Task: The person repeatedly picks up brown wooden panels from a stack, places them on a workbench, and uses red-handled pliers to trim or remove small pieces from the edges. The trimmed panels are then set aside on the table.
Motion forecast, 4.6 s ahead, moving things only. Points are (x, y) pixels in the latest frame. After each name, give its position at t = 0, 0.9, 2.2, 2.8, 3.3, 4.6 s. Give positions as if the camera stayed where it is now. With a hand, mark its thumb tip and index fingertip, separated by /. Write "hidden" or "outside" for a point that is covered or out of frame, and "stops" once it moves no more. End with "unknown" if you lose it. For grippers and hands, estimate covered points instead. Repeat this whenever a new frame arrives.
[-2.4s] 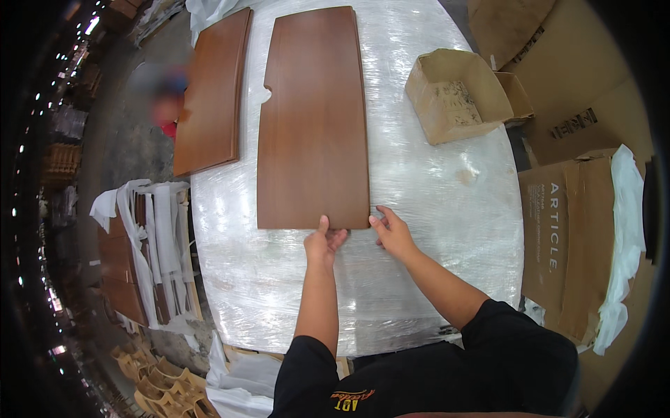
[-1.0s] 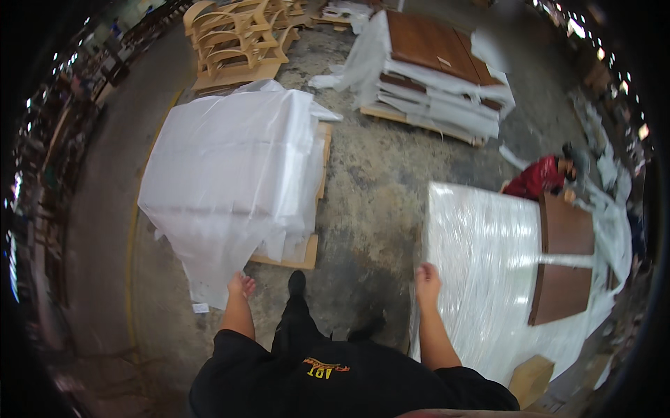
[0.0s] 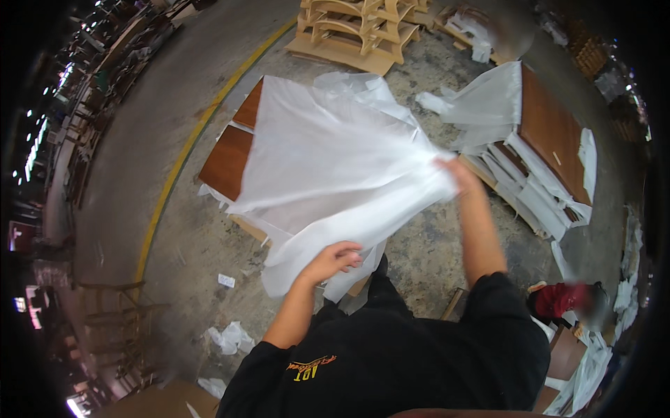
white foam wrapping sheet: (335, 172) (354, 152) (405, 103) stops
brown notched wooden panel: (225, 165) (225, 165) (289, 199) (281, 208) (283, 236) outside
left hand: (354, 255)/(357, 250) (369, 170)/(368, 166) (303, 253)/(307, 259) (291, 259)/(293, 259) (263, 271)/(274, 270) (459, 408)/(463, 402)
right hand: (439, 161)/(434, 160) (333, 221)/(328, 213) (386, 211)/(396, 211) (355, 201)/(363, 213) (321, 209)/(338, 228) outside

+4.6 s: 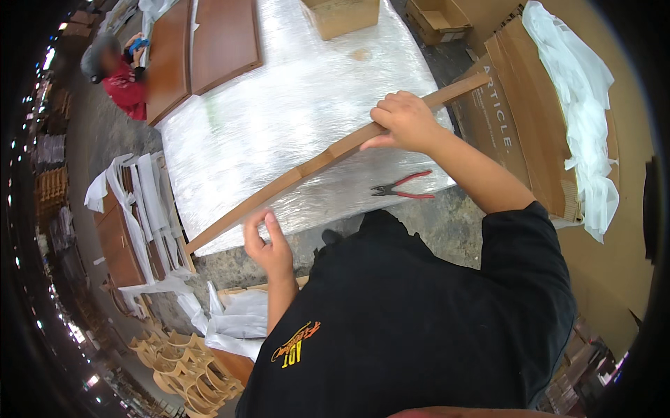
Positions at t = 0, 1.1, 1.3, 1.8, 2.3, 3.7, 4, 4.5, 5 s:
brown notched wooden panel: (319, 167) (276, 205) (277, 217) (277, 236) (271, 259) (317, 179) (305, 239) (293, 234) (281, 238)
red-handled pliers: (398, 188) (361, 194) (348, 177) (338, 193) (336, 195) (356, 13) (386, 132) (345, 209) (368, 178)
left hand: (278, 209)/(270, 206) (299, 167)/(283, 162) (306, 172)/(290, 166) (311, 184)/(297, 173) (308, 189)/(289, 138) (316, 178)/(308, 172) (323, 191)/(309, 176) (321, 168)/(321, 160) (302, 152)/(307, 146)
right hand: (367, 148)/(384, 124) (359, 216)/(373, 215) (354, 201)/(365, 202) (353, 217)/(361, 214) (347, 219)/(359, 215) (362, 13)/(355, 21) (392, 124)/(377, 131) (351, 225)/(349, 228) (372, 200)/(375, 203)

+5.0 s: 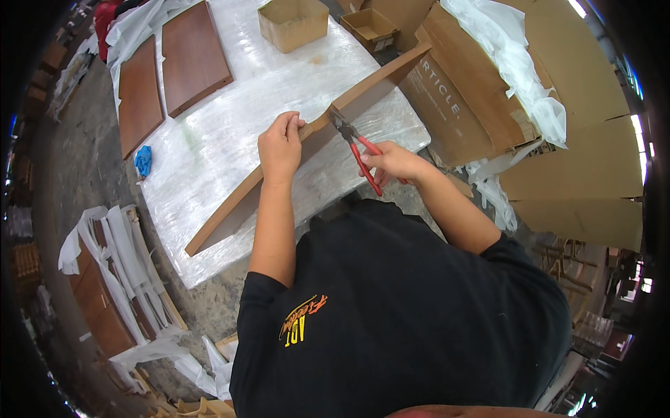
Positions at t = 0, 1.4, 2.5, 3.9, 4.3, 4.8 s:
brown notched wooden panel: (314, 138) (312, 163) (329, 200) (278, 116) (257, 121) (257, 121)
red-handled pliers: (354, 142) (359, 87) (480, 142) (420, 129) hidden hidden
left hand: (294, 119)/(296, 115) (282, 150)/(281, 146) (266, 167)/(261, 162) (319, 144)/(297, 133) (329, 314)/(326, 315) (302, 331)/(294, 338)
right hand: (364, 161)/(365, 167) (367, 79)/(362, 119) (473, 136)/(467, 148) (427, 137)/(426, 124) (350, 157)/(351, 154) (304, 340)/(301, 337)

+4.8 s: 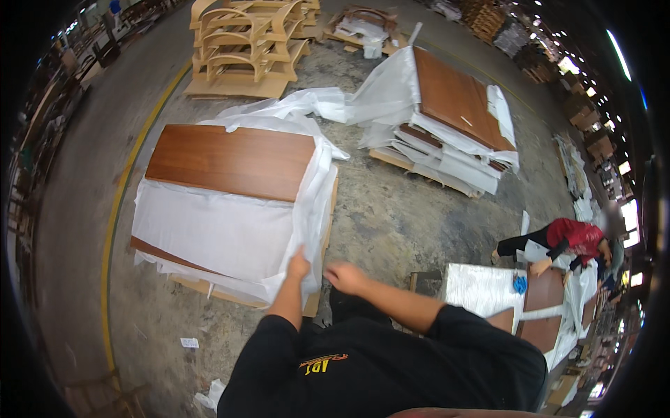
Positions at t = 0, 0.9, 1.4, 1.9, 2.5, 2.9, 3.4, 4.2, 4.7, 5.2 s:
brown notched wooden panel: (230, 162) (232, 174) (245, 161) (258, 136) (419, 331) (454, 360) (495, 362) (489, 401) (498, 397) (509, 385)
red-handled pliers: hidden hidden hidden hidden (396, 411) (396, 411) (396, 411) (403, 411) (385, 408) (429, 370)
left hand: (309, 258)/(305, 241) (279, 234)/(286, 244) (296, 206)/(307, 216) (326, 194)/(341, 192) (350, 176)/(366, 193) (405, 252)/(412, 264) (446, 287)/(447, 293) (476, 383)/(484, 380) (473, 372)/(481, 368) (475, 364)/(480, 357)
right hand: (328, 274)/(330, 271) (302, 170)/(308, 165) (312, 144)/(326, 147) (361, 93)/(393, 100) outside outside outside outside (400, 414)/(394, 417) (446, 381)/(436, 387)

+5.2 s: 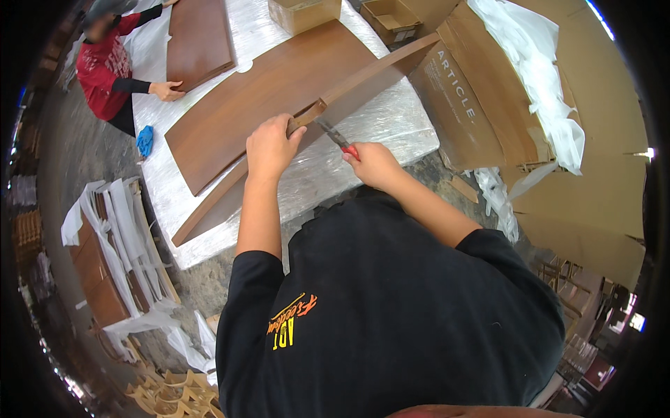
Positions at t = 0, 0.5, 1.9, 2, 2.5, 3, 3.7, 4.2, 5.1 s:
brown notched wooden panel: (306, 127) (291, 136) (302, 123) (304, 100) (314, 80) (294, 104) (289, 111) (292, 109) (335, 94)
red-handled pliers: (339, 140) (323, 138) (337, 157) (341, 137) (317, 4) (354, 71) (351, 132) (355, 131) (349, 11)
left hand: (301, 130)/(287, 126) (286, 135)/(277, 125) (277, 125)/(281, 119) (283, 111)/(285, 106) (302, 87)/(298, 86) (292, 114)/(281, 108) (287, 120)/(278, 118) (289, 121)/(279, 118) (336, 97)/(324, 96)
right hand: (342, 155)/(355, 158) (325, 160)/(333, 158) (333, 138)/(345, 162) (346, 102)/(355, 133) outside (338, 52)/(340, 68) (328, 130)/(335, 145) (332, 128)/(343, 149) outside/(340, 8)

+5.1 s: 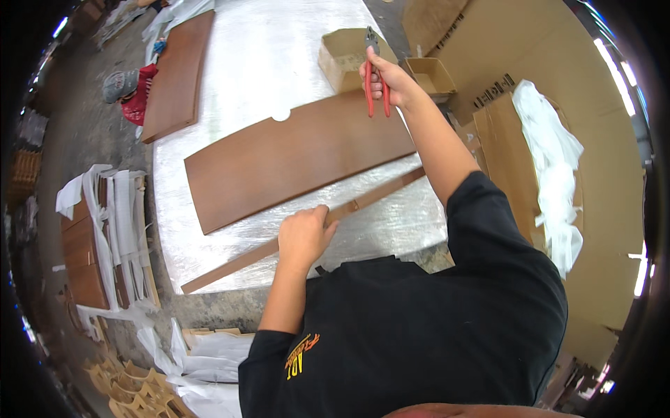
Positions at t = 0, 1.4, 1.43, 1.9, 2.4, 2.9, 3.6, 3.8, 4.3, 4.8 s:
brown notched wooden panel: (333, 215) (257, 259) (257, 259) (261, 256) (260, 258) (260, 263) (240, 276) (241, 276) (259, 261) (268, 274)
red-handled pliers: (375, 71) (302, 287) (302, 287) (307, 295) (317, 282) (317, 294) (305, 305) (300, 317) (306, 314) (303, 45)
left hand: (334, 221)/(320, 216) (257, 270)/(246, 263) (257, 270)/(246, 263) (259, 268)/(249, 262) (258, 267)/(248, 262) (260, 271)/(253, 266) (251, 280)/(253, 278) (252, 282)/(255, 279) (258, 270)/(252, 268) (277, 282)/(261, 279)
right hand: (373, 53)/(367, 75) (292, 285)/(301, 300) (292, 285)/(302, 300) (296, 293)/(306, 302) (301, 291)/(319, 292) (301, 295)/(319, 303) (293, 308)/(315, 322) (287, 318)/(306, 328) (302, 300)/(305, 326) (291, 21)/(285, 38)

